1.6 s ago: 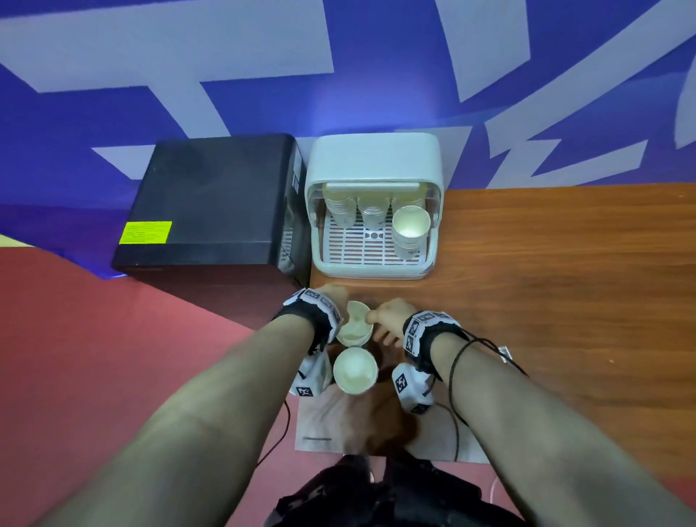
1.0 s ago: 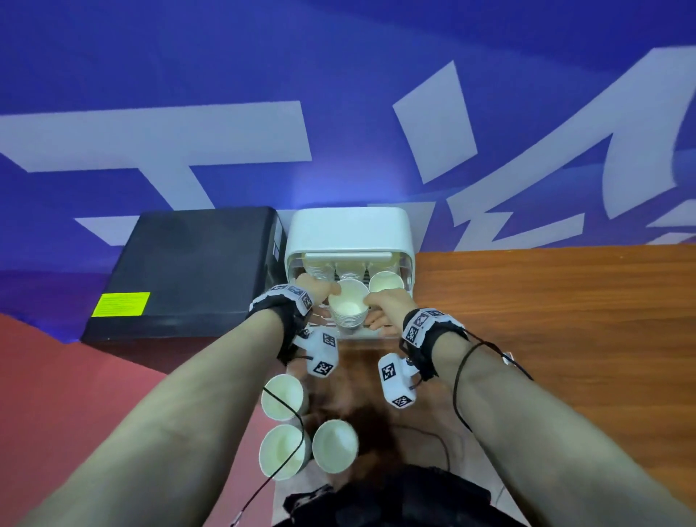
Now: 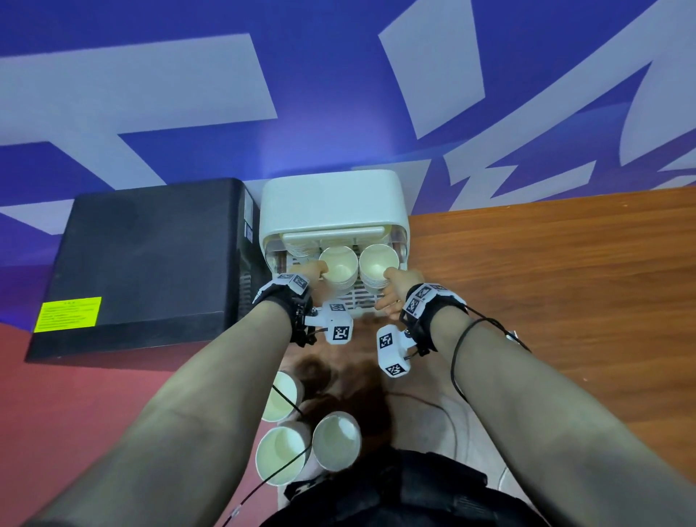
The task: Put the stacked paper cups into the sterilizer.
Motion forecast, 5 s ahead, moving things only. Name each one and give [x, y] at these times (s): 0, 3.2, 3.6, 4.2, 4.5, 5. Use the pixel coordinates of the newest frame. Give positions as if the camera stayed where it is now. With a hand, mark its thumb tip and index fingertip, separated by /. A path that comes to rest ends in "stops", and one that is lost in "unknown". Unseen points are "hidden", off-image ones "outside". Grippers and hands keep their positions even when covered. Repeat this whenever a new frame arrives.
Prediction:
stack of white paper cups: [281, 397] hidden hidden [300, 267] stops
stack of white paper cups: [336, 441] [378, 287] [368, 283] [356, 290] stops
right hand: [385, 274]/[386, 290] [392, 296]/[392, 283] [382, 288]/[384, 286] [373, 289]/[384, 280] [369, 303]/[389, 284] [283, 434]/[304, 418]

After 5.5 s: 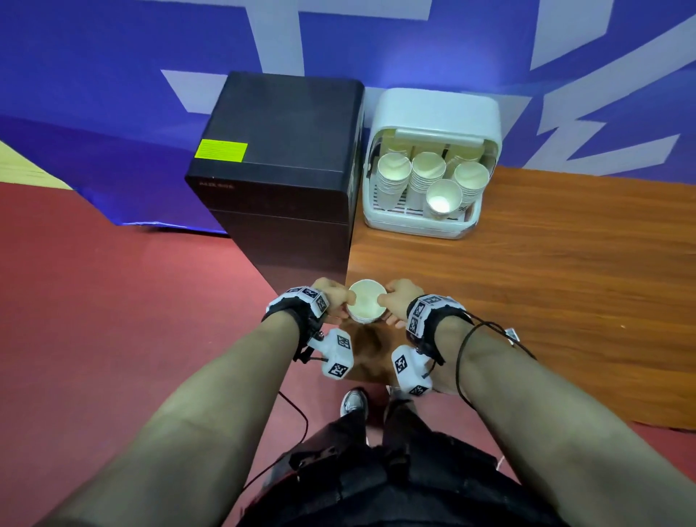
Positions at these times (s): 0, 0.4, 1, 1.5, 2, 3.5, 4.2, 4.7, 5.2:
stack of white paper cups: [443, 199] [443, 199] [443, 199] [441, 191] [444, 195] [451, 179] stops
stack of white paper cups: [367, 301] [395, 239] [409, 195] [413, 186] [410, 188] [415, 172] stops
clear sterilizer lid with white handle: [433, 141] [433, 141] [433, 141] [433, 141] [433, 141] [434, 140] [429, 152] [430, 163] [433, 156]
left hand: [352, 302]/[355, 299] [380, 239]/[381, 236] [396, 202]/[394, 200] [400, 195]/[392, 199] [390, 188]/[378, 185] [426, 234]/[443, 189] [418, 241]/[443, 193] [420, 235]/[437, 187] [415, 231]/[428, 183]
right hand: [382, 299]/[383, 292] [407, 238]/[412, 230] [417, 195]/[426, 191] [430, 192]/[433, 191] [458, 205]/[451, 197] [493, 156]/[490, 142] [467, 165]/[461, 154] [457, 186]/[461, 178] [463, 182]/[453, 210]

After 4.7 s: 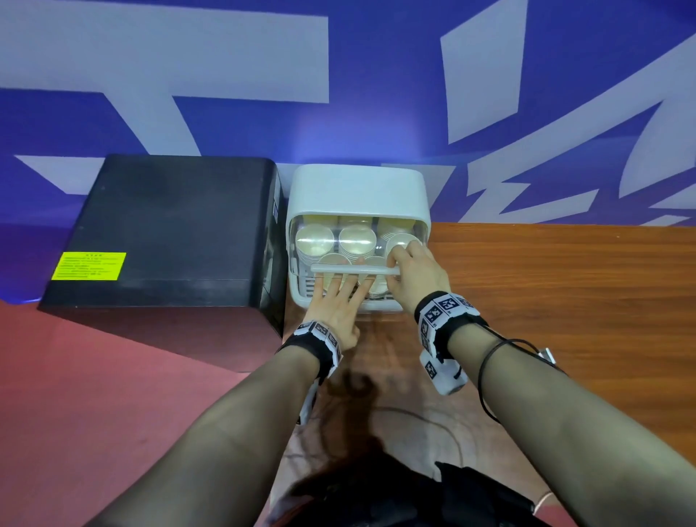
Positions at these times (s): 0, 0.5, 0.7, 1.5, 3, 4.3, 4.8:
left hand: [356, 326]/[369, 271] [350, 325]/[358, 269] [344, 321]/[344, 295] [348, 298]/[360, 299] [353, 294]/[364, 295] [332, 292]/[335, 296] [335, 292]/[340, 297]
right hand: [388, 274]/[391, 264] [394, 269]/[388, 298] [393, 270]/[397, 287] [395, 274]/[388, 294] [391, 287]/[388, 295] [390, 294]/[385, 294] [389, 295]/[385, 293]

